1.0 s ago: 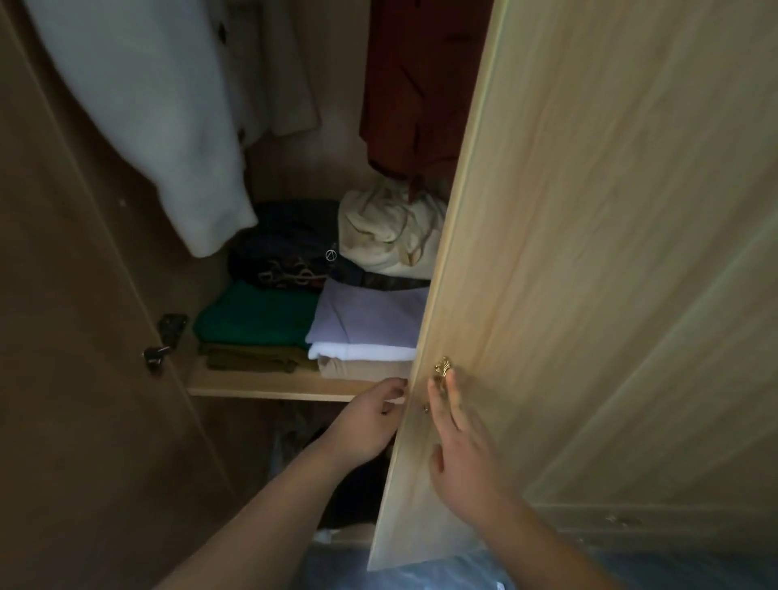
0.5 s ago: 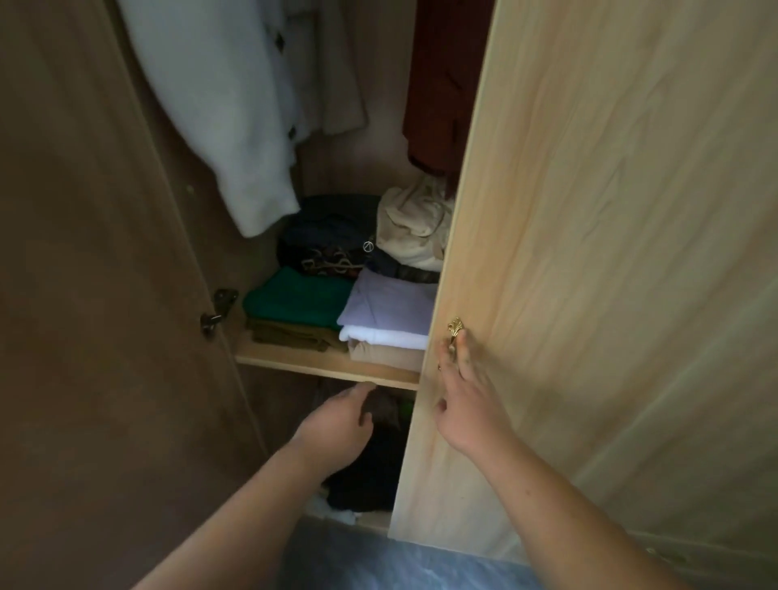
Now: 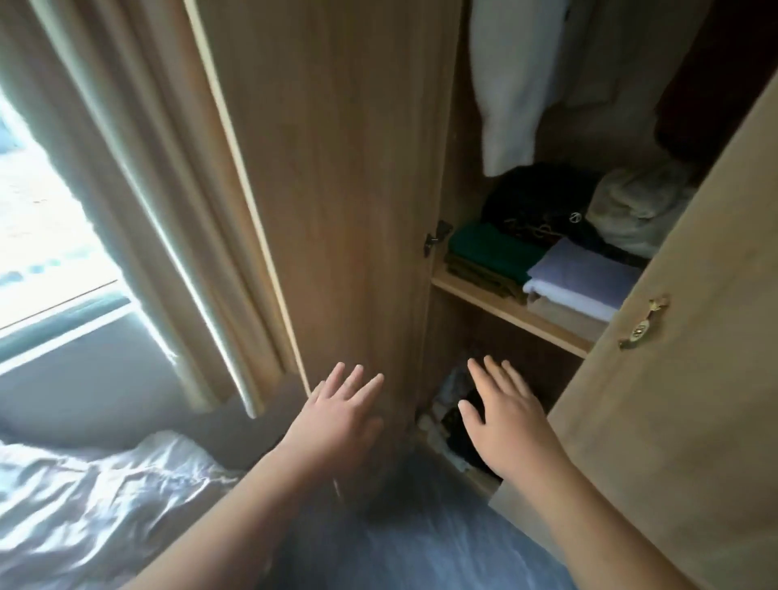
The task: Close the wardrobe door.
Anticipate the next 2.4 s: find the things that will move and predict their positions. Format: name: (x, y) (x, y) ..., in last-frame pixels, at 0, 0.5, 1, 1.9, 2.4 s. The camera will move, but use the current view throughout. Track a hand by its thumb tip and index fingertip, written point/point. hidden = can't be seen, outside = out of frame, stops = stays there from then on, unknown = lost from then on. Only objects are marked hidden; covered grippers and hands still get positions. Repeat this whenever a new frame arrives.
plain light wooden wardrobe door: (340, 207) (373, 182) (433, 173) (531, 143) (513, 154)
left hand: (379, 419)/(380, 372) (247, 324)/(243, 280) (316, 377)/(326, 311) (559, 339)/(603, 291) (594, 310)/(621, 269)
right hand: (462, 394)/(472, 354) (266, 342)/(284, 294) (340, 367)/(362, 304) (655, 276)/(658, 213) (647, 248)/(673, 194)

